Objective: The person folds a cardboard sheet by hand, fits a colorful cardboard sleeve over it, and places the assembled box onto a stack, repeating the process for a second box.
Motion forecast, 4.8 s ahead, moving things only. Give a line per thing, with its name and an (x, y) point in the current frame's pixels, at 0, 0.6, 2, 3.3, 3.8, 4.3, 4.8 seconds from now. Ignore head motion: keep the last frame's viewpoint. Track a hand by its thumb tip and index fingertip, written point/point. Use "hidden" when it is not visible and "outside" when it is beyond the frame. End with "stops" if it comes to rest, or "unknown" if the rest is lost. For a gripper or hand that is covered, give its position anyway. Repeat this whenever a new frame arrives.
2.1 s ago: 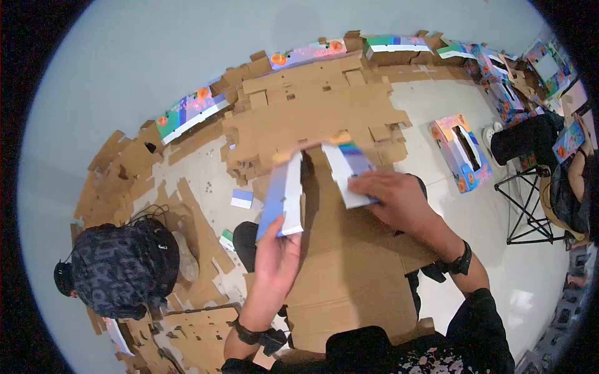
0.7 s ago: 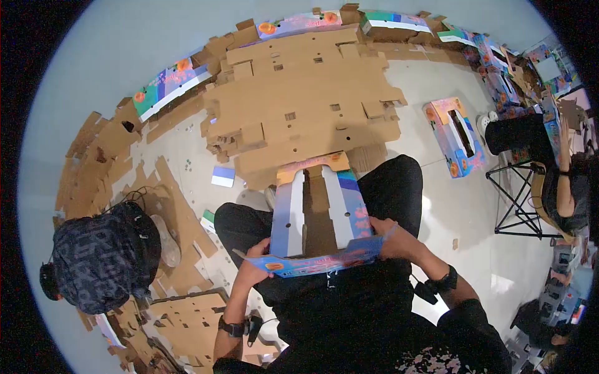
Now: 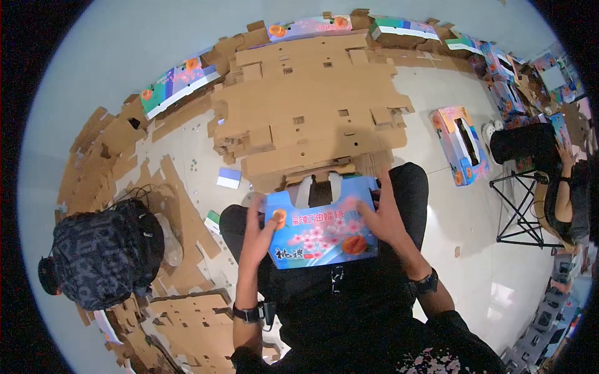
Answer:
colorful cardboard fruit box: (322, 221) (324, 220) (328, 220) (367, 171) (457, 177) (481, 136) (559, 138)
colorful cardboard fruit box: (312, 105) (312, 105) (312, 105) (312, 105) (312, 105) (312, 105) (333, 91)
left hand: (276, 219)/(254, 198) (274, 224)/(281, 222) (282, 232)/(286, 227) (377, 237)/(325, 203) (344, 233)/(340, 220) (271, 233)/(269, 229) (281, 233)/(279, 228)
right hand: (363, 204)/(385, 167) (367, 214)/(365, 206) (370, 223)/(368, 212) (416, 254)/(435, 204) (445, 239)/(471, 211) (470, 173)/(485, 162) (394, 137)/(402, 127)

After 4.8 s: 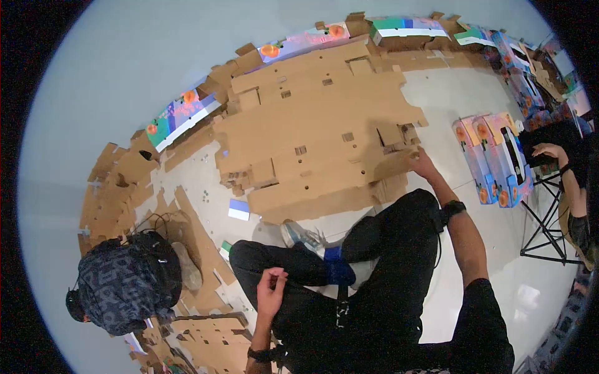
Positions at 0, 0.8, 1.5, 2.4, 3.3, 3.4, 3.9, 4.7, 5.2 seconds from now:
colorful cardboard fruit box: (320, 131) (292, 237) (277, 234) (323, 267) (324, 273) (323, 271) (319, 257) (321, 253) (281, 253)
left hand: (283, 276)/(281, 271) (302, 321)/(293, 310) (256, 305)/(242, 298) (239, 332)/(223, 311) (298, 327)/(304, 308) (298, 331)/(309, 309) (293, 306)/(283, 287) (285, 279)/(286, 268) (242, 276)/(181, 247)
right hand: (405, 159)/(415, 146) outside/(292, 353) (323, 307)/(321, 285) (424, 312)/(443, 274) (383, 315)/(374, 292) (379, 315)/(360, 296) (374, 282)/(375, 266) (373, 264)/(375, 244) (367, 296)/(382, 239)

